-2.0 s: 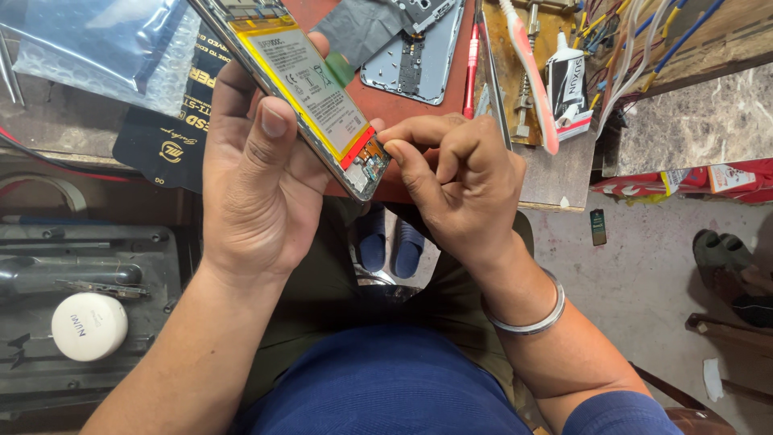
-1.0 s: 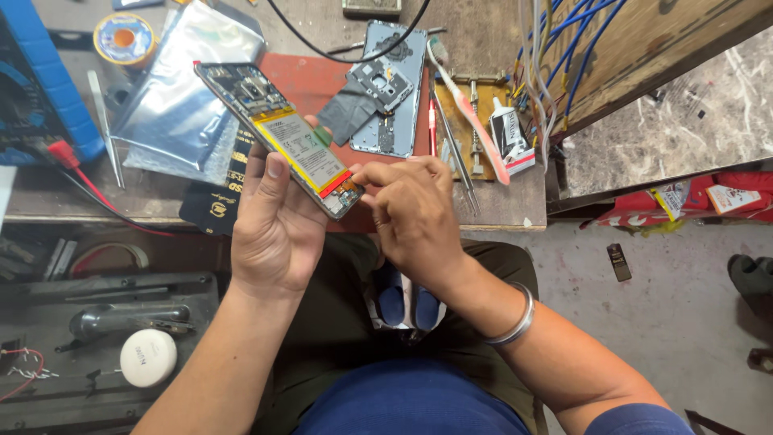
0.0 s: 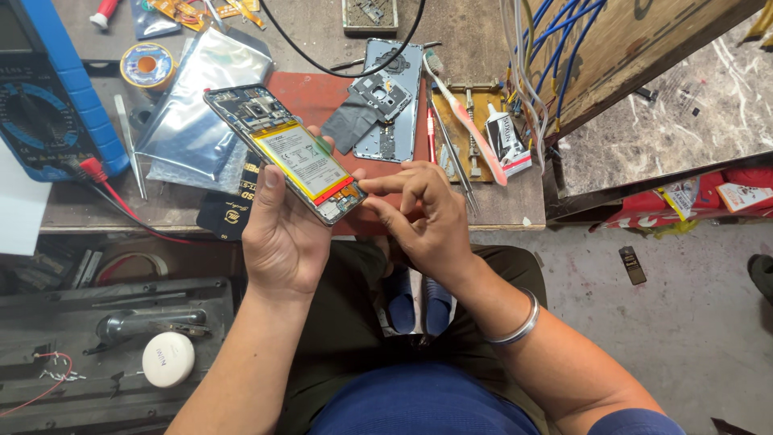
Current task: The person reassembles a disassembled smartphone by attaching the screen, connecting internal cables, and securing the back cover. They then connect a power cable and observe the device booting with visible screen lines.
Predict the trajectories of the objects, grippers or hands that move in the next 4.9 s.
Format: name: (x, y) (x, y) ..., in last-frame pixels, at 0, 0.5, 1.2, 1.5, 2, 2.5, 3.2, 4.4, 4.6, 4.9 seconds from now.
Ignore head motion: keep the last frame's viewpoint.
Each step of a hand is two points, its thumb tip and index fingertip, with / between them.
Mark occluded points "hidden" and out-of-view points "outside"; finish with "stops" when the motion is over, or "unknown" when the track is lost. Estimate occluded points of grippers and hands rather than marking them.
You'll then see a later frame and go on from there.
opened smartphone with exposed battery: (284, 150) (278, 145) (302, 139) (300, 140) (299, 138) (301, 141) (298, 140) (296, 144) stops
left hand: (266, 170)/(292, 130) (250, 172)/(292, 128) (286, 168)/(315, 132) (285, 169)/(315, 132) (315, 172)/(310, 131) (313, 175)/(312, 129) (295, 185)/(306, 126) (322, 211)/(281, 141) (324, 214)/(280, 142) (318, 209)/(280, 139)
right hand: (370, 202)/(408, 208) (431, 166)/(428, 169) (377, 191)/(371, 174) (379, 191)/(373, 175) (377, 193)/(375, 182) (381, 192)/(379, 184) (382, 187)/(377, 175) (379, 193)/(372, 185) (377, 192)/(370, 185) (379, 185)/(370, 183)

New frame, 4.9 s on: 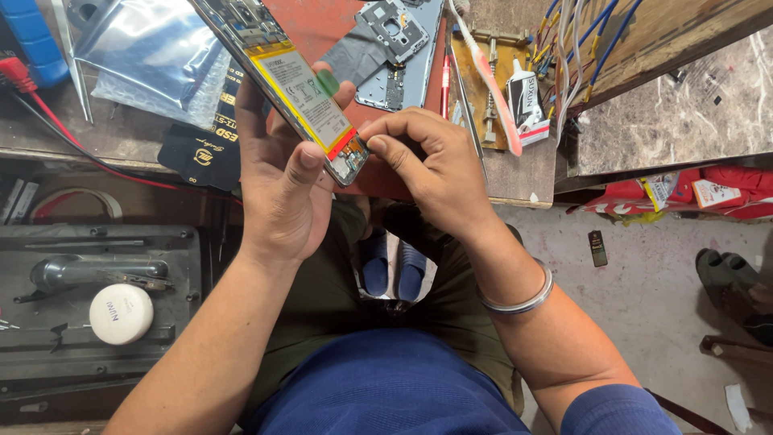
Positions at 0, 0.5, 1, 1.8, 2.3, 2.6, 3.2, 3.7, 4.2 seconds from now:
opened smartphone with exposed battery: (283, 75) (279, 73) (275, 72) (263, 75) (260, 92) (261, 94) (268, 95) stops
left hand: (308, 156)/(264, 67) (299, 150)/(258, 68) (301, 150)/(260, 71) (262, 127)/(263, 68) (255, 153)/(258, 81) (254, 154)/(261, 80) (277, 162)/(266, 88) (285, 161)/(267, 87) (280, 151)/(268, 89)
right hand: (376, 138)/(366, 134) (374, 140)/(366, 135) (367, 146)/(361, 135) (366, 150)/(355, 134) (368, 166)/(355, 146) (364, 173)/(356, 154) (368, 164)/(364, 157) (367, 161)/(363, 153) (363, 167)/(357, 149)

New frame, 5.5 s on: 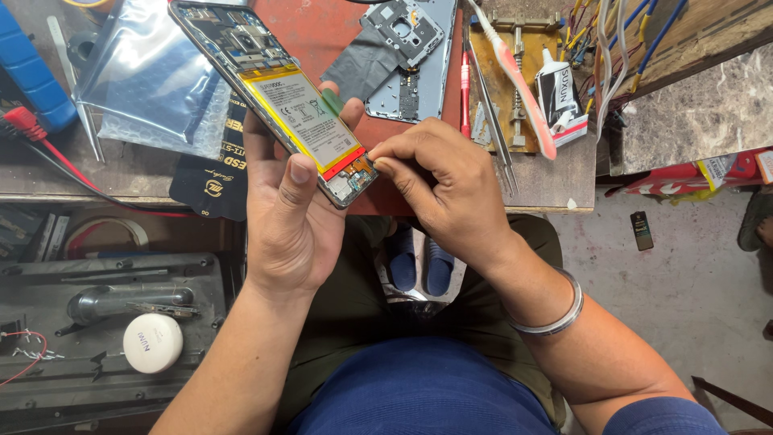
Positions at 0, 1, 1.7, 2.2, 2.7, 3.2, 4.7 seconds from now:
opened smartphone with exposed battery: (277, 101) (266, 97) (261, 94) (258, 101) (265, 96) (264, 84) (276, 71)
left hand: (300, 165)/(274, 89) (287, 157)/(267, 86) (281, 148)/(263, 82) (256, 158)/(266, 82) (253, 160)/(269, 77) (270, 154)/(272, 64) (238, 108)/(290, 29)
right hand: (380, 164)/(380, 153) (368, 179)/(366, 153) (362, 172)/(363, 151) (372, 177)/(372, 146) (407, 163)/(409, 128) (370, 175)/(359, 147) (463, 38)/(452, 11)

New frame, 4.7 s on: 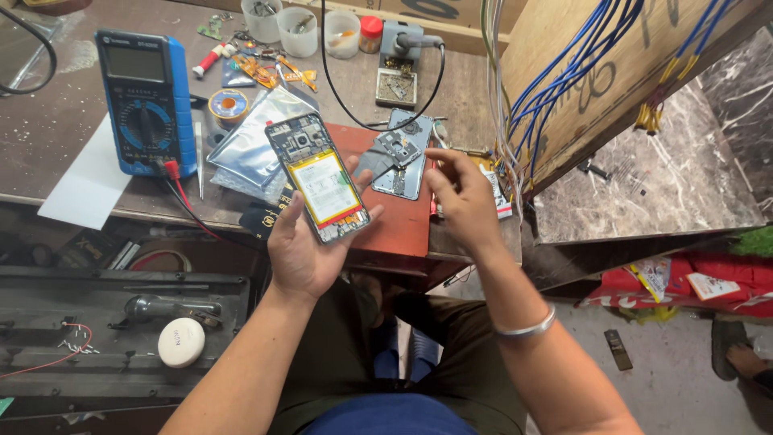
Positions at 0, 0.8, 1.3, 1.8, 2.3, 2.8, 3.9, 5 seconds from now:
opened smartphone with exposed battery: (318, 176) (339, 196) (342, 197) (346, 202) (346, 204) (348, 205) (356, 227) (360, 236)
motherboard cover plate with black graphite sheet: (389, 153) (394, 143) (433, 180) (346, 181) (345, 182) (344, 184) (353, 207) (356, 215)
left hand: (293, 193)/(328, 156) (299, 185)/(347, 160) (308, 183)/(356, 164) (318, 190)/(356, 171) (322, 193)/(347, 168) (330, 193)/(346, 165) (336, 193)/(354, 178) (338, 200)/(358, 182)
right hand: (436, 171)/(429, 156) (392, 141)/(412, 105) (444, 144)/(436, 135) (351, 150)/(356, 138) (342, 154)/(350, 142) (337, 159)/(350, 142) (379, 159)/(355, 162) (379, 190)/(361, 171)

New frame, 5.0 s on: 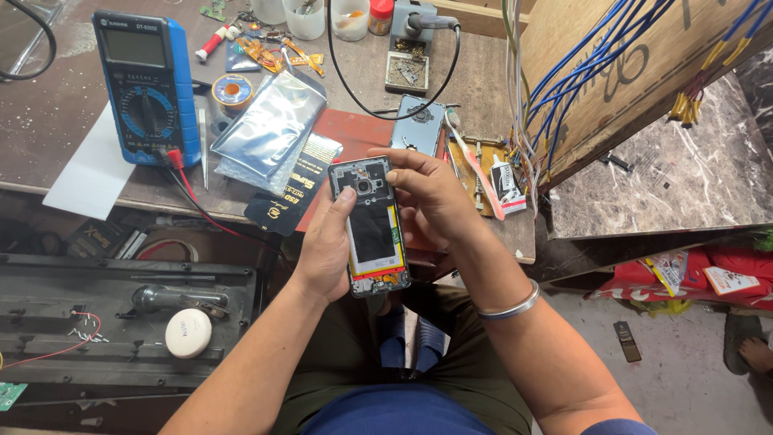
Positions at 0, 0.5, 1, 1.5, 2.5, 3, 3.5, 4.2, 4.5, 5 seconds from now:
opened smartphone with exposed battery: (371, 226) (371, 225) (348, 217) (335, 162) (342, 160) (342, 161) (340, 161) (340, 161) (339, 162) (331, 161)
motherboard cover plate with black graphite sheet: (367, 204) (367, 204) (340, 197) (327, 144) (334, 141) (334, 141) (334, 141) (334, 141) (333, 142) (323, 141)
small black speaker cover: (412, 163) (412, 163) (412, 163) (412, 162) (425, 150) (435, 157) (368, 214) (362, 219) stops
left hand: (348, 189)/(369, 170) (349, 188)/(365, 170) (297, 186)/(351, 162) (299, 155)/(339, 127) (295, 151)/(355, 131) (300, 153)/(357, 134) (302, 155)/(362, 136) (308, 158)/(364, 139) (331, 168)/(353, 137) (344, 218)/(343, 133)
right hand: (391, 178)/(373, 157) (383, 194)/(379, 148) (440, 136)/(441, 131) (400, 168)/(419, 143) (430, 144)/(414, 141) (421, 159)/(423, 144) (391, 209)/(386, 200) (366, 223)/(369, 207) (359, 219)/(389, 200) (371, 210)/(386, 199)

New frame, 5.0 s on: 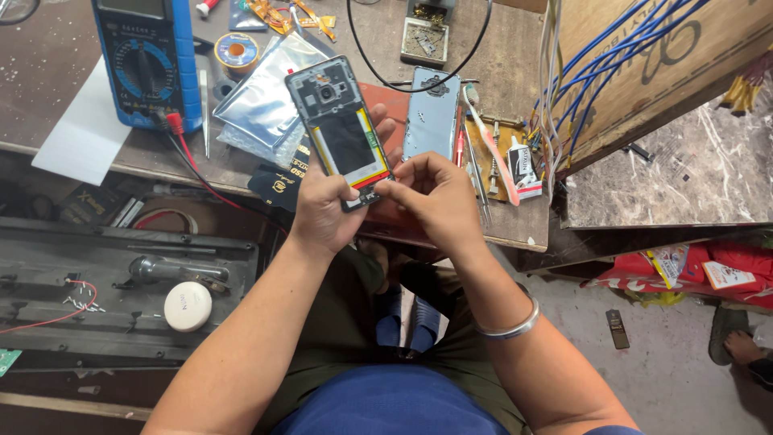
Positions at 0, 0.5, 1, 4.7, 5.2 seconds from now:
right hand: (380, 187)/(395, 176) (396, 182)/(392, 178) (392, 183)/(386, 178) (713, 255)/(715, 252) (625, 330)/(623, 329)

